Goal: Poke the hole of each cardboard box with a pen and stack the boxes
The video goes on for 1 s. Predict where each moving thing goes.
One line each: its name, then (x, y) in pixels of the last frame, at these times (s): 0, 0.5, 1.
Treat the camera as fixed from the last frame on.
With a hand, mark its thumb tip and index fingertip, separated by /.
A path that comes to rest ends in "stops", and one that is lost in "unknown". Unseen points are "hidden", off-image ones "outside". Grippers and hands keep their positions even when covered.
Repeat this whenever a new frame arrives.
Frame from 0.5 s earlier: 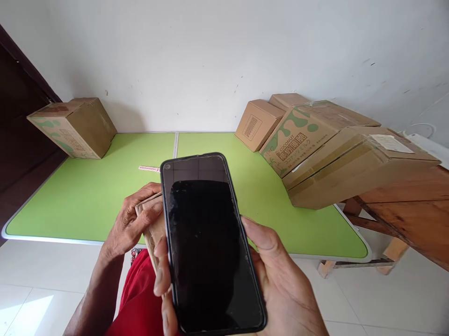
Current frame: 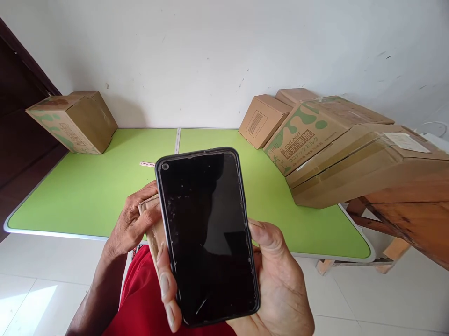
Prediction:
small taped cardboard box: hidden (168, 238) (157, 229)
black smartphone: (208, 237) (251, 227) (212, 210)
right hand: (243, 204)/(186, 211) (310, 204)/(220, 210) (216, 193)/(214, 211)

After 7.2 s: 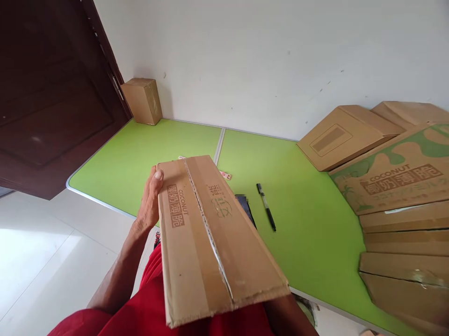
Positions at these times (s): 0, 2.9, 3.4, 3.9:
coconut-print cardboard box: hidden (195, 219) (195, 224) (195, 231)

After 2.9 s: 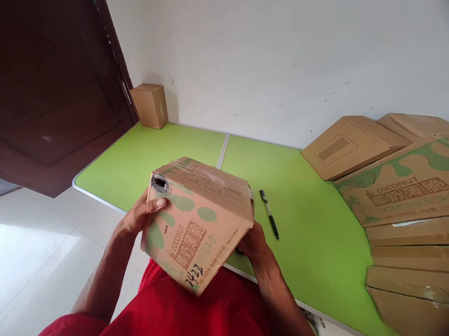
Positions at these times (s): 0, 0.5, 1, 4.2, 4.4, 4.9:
coconut-print cardboard box: (198, 222) (198, 228) (198, 234) hidden (198, 238) hidden
black and clear pen: (269, 214) hidden hidden (342, 208) (440, 159) (267, 200)

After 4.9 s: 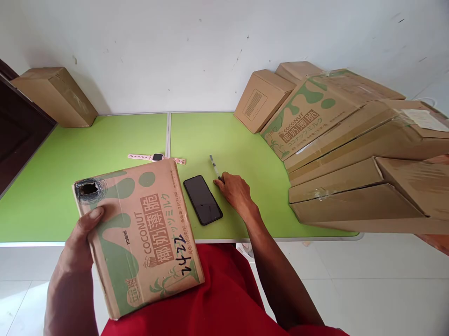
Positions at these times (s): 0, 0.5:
right hand: (217, 181)/(220, 185) (196, 212)/(208, 201)

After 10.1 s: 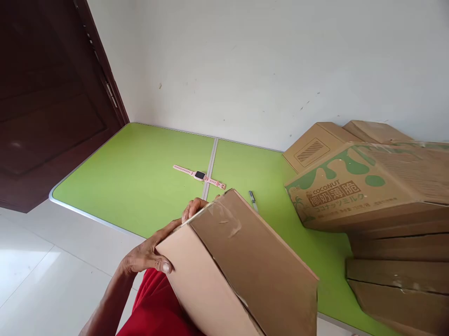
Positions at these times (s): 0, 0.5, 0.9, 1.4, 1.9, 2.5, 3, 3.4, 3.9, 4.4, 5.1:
plain brown cardboard box: (235, 271) (188, 237) (203, 248) (200, 250) (212, 249) (196, 245) stops
black and clear pen: (253, 201) (253, 201) (253, 201) (253, 201) (253, 201) (253, 201) (257, 209) (288, 204) (270, 219) (267, 222) (282, 216)
left hand: (171, 270)/(189, 224) (163, 241)/(169, 227) (180, 265)/(180, 233) (190, 199)/(178, 191) (199, 202)/(185, 204) (191, 213)/(184, 192) (195, 211)/(186, 192) (196, 209)/(188, 193) (198, 213)/(188, 194) stops

